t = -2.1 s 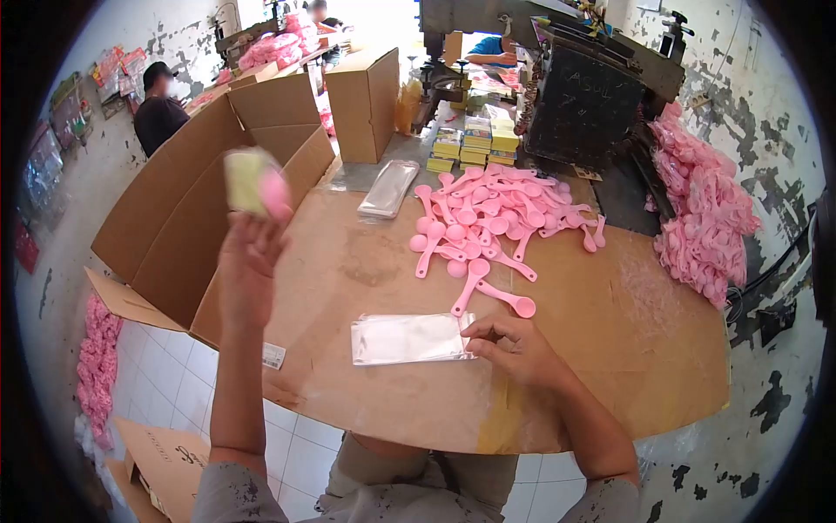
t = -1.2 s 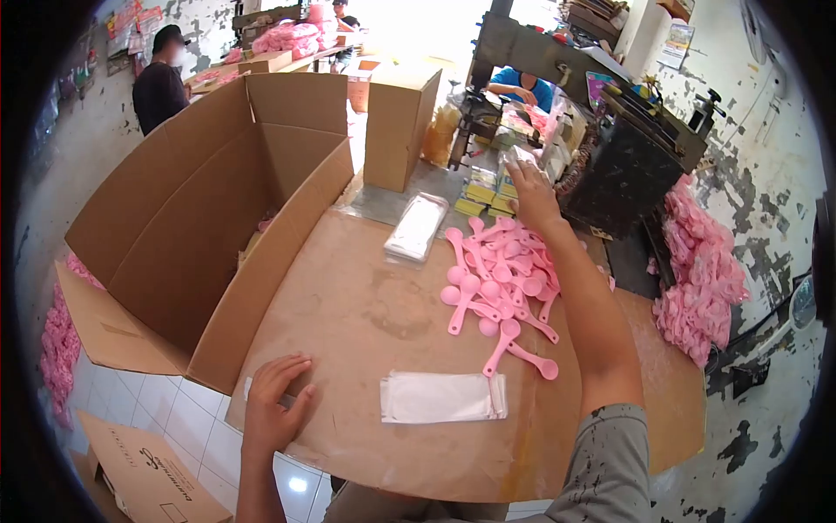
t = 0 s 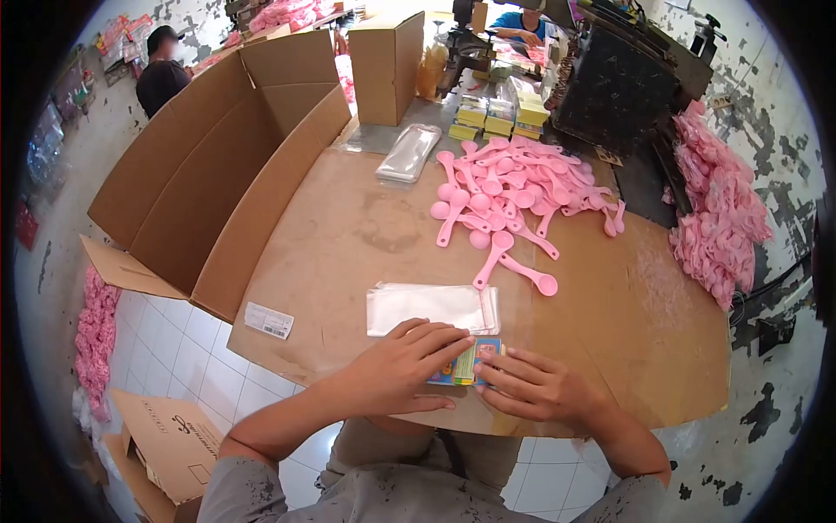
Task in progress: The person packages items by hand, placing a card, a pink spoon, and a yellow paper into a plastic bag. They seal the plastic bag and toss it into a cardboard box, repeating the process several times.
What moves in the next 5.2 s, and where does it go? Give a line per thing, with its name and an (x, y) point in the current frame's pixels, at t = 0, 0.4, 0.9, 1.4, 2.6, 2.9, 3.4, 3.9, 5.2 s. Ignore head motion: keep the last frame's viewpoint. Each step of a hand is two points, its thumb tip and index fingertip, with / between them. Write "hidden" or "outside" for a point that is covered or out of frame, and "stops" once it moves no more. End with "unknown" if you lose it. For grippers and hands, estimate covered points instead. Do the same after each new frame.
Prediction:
bundle of blue cards with yellow-green band: (464, 361) (468, 367) (459, 366) (465, 368) (471, 361) (471, 362) (468, 360) (474, 365) (386, 203)
small stack of blue cards: hidden hidden hidden hidden hidden hidden (529, 351) (593, 329) (579, 322)
left hand: (449, 401)/(475, 338) (437, 378)/(431, 322) (449, 399)/(449, 336) (447, 401)/(464, 337) (468, 391)/(484, 330) (464, 394)/(479, 333) (461, 391)/(473, 332) (462, 393)/(477, 340) (435, 309)/(443, 279)
right hand: (501, 397)/(486, 386) (494, 405)/(492, 363) (499, 390)/(499, 335) (490, 384)/(491, 323) (496, 385)/(495, 324) (511, 382)/(505, 332) (523, 382)/(512, 354) (602, 361)/(604, 329) (587, 326)/(592, 305)

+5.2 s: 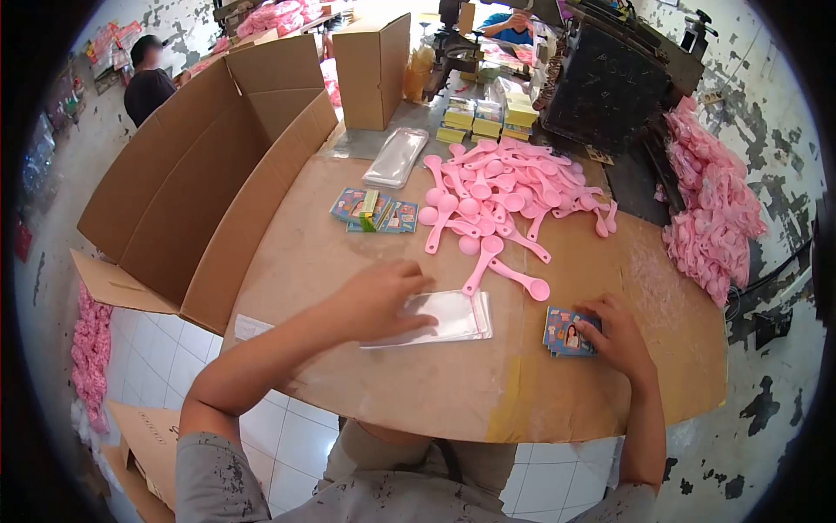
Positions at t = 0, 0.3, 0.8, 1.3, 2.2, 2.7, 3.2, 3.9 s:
blue picture card with yellow back: hidden (577, 323) (490, 329) (485, 338) (507, 290) (492, 325) (487, 311) (442, 324)
clear plastic bag: (431, 320) (429, 325) (424, 317) (442, 327) (430, 324) (444, 342) (447, 338) (432, 330)
left hand: (425, 318)/(432, 287) (431, 310)/(431, 296) (430, 297)/(431, 288) (442, 307)/(450, 294) (454, 298)/(458, 268) (460, 330)/(472, 294) (458, 322)/(469, 287) (451, 299)/(463, 278)
right hand: (581, 330)/(585, 308) (587, 311)/(592, 299) (502, 320)/(492, 310) (504, 331)/(497, 317) (526, 293)/(527, 272) (506, 313)/(506, 292) (510, 301)/(509, 283) (510, 277)/(502, 260)

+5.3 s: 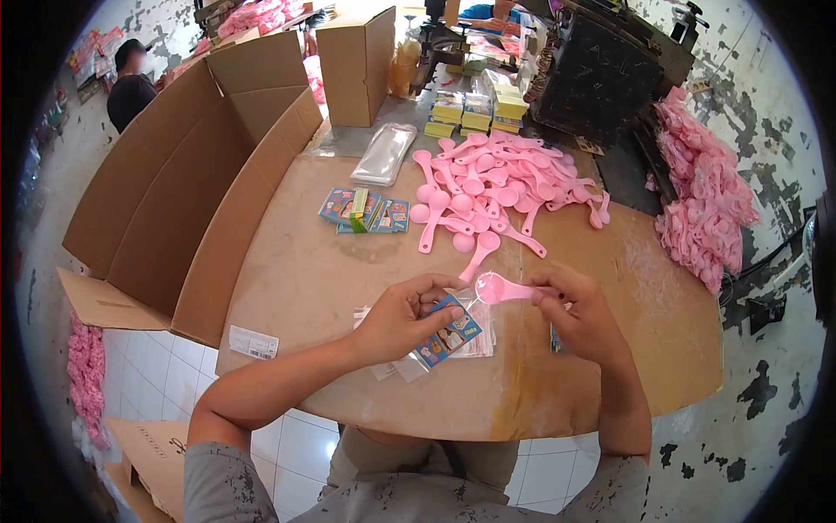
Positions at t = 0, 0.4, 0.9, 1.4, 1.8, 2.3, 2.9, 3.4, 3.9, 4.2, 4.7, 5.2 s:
blue picture card with yellow back: (444, 332) (448, 351) (438, 369) (451, 360) (461, 353) (444, 372) (458, 357) (460, 345) (472, 336) (475, 339) (471, 324) (223, 143)
clear plastic bag: (439, 337) (444, 354) (445, 359) (459, 331) (459, 348) (445, 365) (458, 352) (460, 341) (472, 335) (475, 338) (471, 324) (227, 139)
pink plastic spoon: (509, 290) (498, 316) (445, 351) (474, 318) (448, 380) (420, 396) (448, 387) (450, 377) (463, 369) (464, 374) (464, 358) (242, 114)
left hand: (457, 311)/(467, 285) (462, 325)/(476, 311) (462, 338)/(479, 331) (459, 350)/(483, 304) (454, 325)/(473, 290) (456, 337)/(469, 292) (457, 319)/(476, 297) (456, 307)/(469, 293) (451, 313)/(467, 297) (451, 318)/(468, 303) (457, 299)/(468, 279) (345, 209)/(369, 194)
right hand: (538, 304)/(530, 285) (524, 314)/(511, 302) (509, 327)/(467, 283) (504, 301)/(504, 291) (496, 289)/(497, 271) (481, 301)/(480, 282) (688, 284)/(689, 263) (490, 324)/(480, 300) (500, 311)/(493, 303) (507, 314)/(496, 307) (494, 328)/(485, 298) (576, 298)/(574, 273)

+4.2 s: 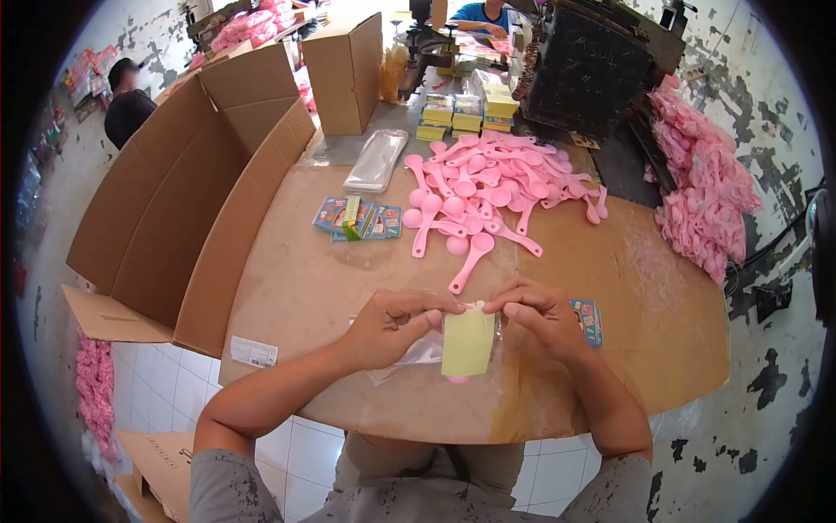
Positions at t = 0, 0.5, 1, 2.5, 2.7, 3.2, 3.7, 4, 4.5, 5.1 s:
blue picture card with yellow back: (468, 343) (463, 327) (211, 161) hidden hidden hidden hidden hidden hidden hidden
clear plastic bag: (468, 341) (463, 327) (215, 157) hidden hidden hidden hidden hidden hidden hidden
pink plastic spoon: (458, 378) (457, 362) (227, 132) hidden hidden hidden hidden hidden hidden hidden
blue picture card with yellow back: hidden hidden (573, 322) (482, 332) (471, 314) (430, 340) (438, 347) (438, 351) (446, 359) (436, 359)
clear plastic bag: hidden hidden (418, 335) (422, 362) (424, 352) (420, 346) (423, 357) (431, 360) (441, 353) (429, 356)
pink plastic spoon: (472, 260) (472, 260) (472, 260) (472, 260) (472, 260) (466, 269) (486, 281) (477, 291) (455, 353) hidden
left hand: (442, 322)/(460, 306) (446, 303)/(458, 282) (331, 218)/(355, 202) (459, 342)/(466, 298) (451, 324)/(454, 278) (443, 312)/(448, 275) (451, 318)/(462, 300) (450, 315)/(460, 303) (446, 320)/(460, 287) (442, 322)/(461, 299)
right hand: (500, 316)/(488, 309) (487, 330)/(478, 300) (573, 296)/(569, 271) (487, 332)/(480, 310) (497, 313)/(496, 287) (476, 277)/(460, 264) (486, 277)/(502, 227) (480, 288)/(493, 247) (473, 331)/(465, 322) (458, 318)/(462, 300)

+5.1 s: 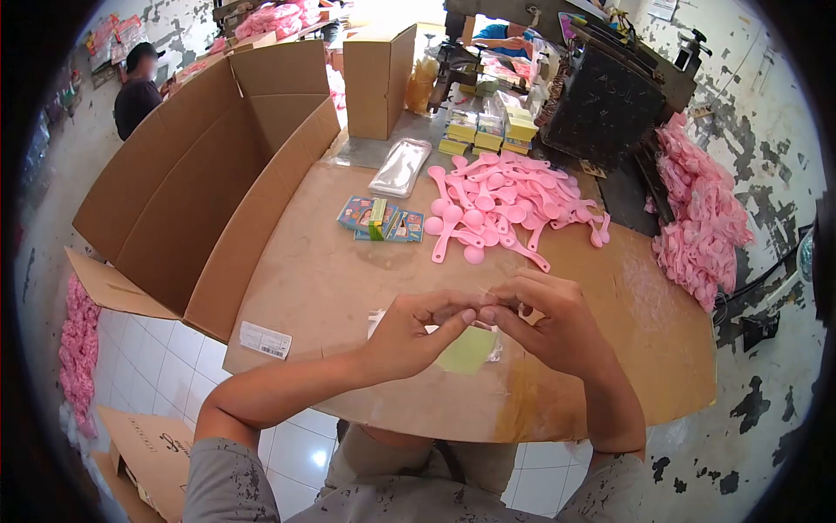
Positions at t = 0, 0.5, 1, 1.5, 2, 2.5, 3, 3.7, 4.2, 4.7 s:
blue picture card with yellow back: (466, 350) (459, 358) (458, 371) (463, 359) (469, 352) (484, 333) (488, 341) (485, 321) (255, 144) hidden
clear plastic bag: (466, 345) (459, 353) (458, 366) (464, 353) (470, 346) (484, 332) (488, 339) (485, 321) (255, 144) hidden
pink plastic spoon: hidden hidden hidden (453, 386) (467, 373) (480, 360) (483, 368) (485, 352) hidden hidden
blue picture card with yellow back: hidden hidden hidden hidden hidden hidden hidden hidden (575, 333) (569, 313)
left hand: (470, 319)/(487, 300) (467, 320)/(474, 285) (467, 332)/(480, 299) (471, 322)/(486, 291) (469, 310)/(480, 290) (468, 309)/(478, 293) (467, 322)/(480, 310) (473, 310)/(479, 290) (440, 290)/(443, 264) (452, 314)/(456, 300)
right hand: (490, 314)/(494, 299) (481, 309)/(480, 287) (488, 317)/(492, 302) (626, 304)/(625, 297) (622, 307)/(620, 287) (501, 320)/(496, 299) (513, 316)/(506, 310) (507, 326)/(502, 295) (580, 319)/(578, 297) (578, 316)/(582, 306)

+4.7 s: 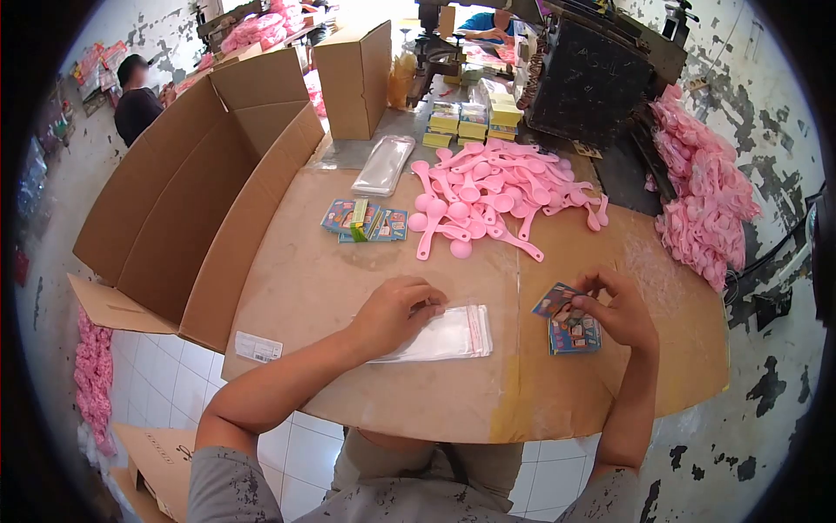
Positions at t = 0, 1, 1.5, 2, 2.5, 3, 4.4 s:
blue picture card with yellow back: (562, 305) (501, 303) (505, 300) (476, 306) (434, 329) (433, 322) (427, 352)
pink plastic spoon: (521, 245) (521, 245) (521, 245) (521, 245) (516, 240) (495, 284) (431, 351)
left hand: (437, 313)/(441, 298) (448, 324)/(456, 295) (447, 311)/(449, 283) (450, 319)/(457, 287) (442, 306)/(451, 285) (442, 302)/(450, 282) (447, 320)/(464, 298)
right hand: (573, 307)/(576, 296) (520, 304)/(514, 282) (526, 304)/(520, 281) (503, 313)/(506, 286) (529, 249)/(529, 241) (523, 280)/(514, 277) (461, 331)/(450, 319)

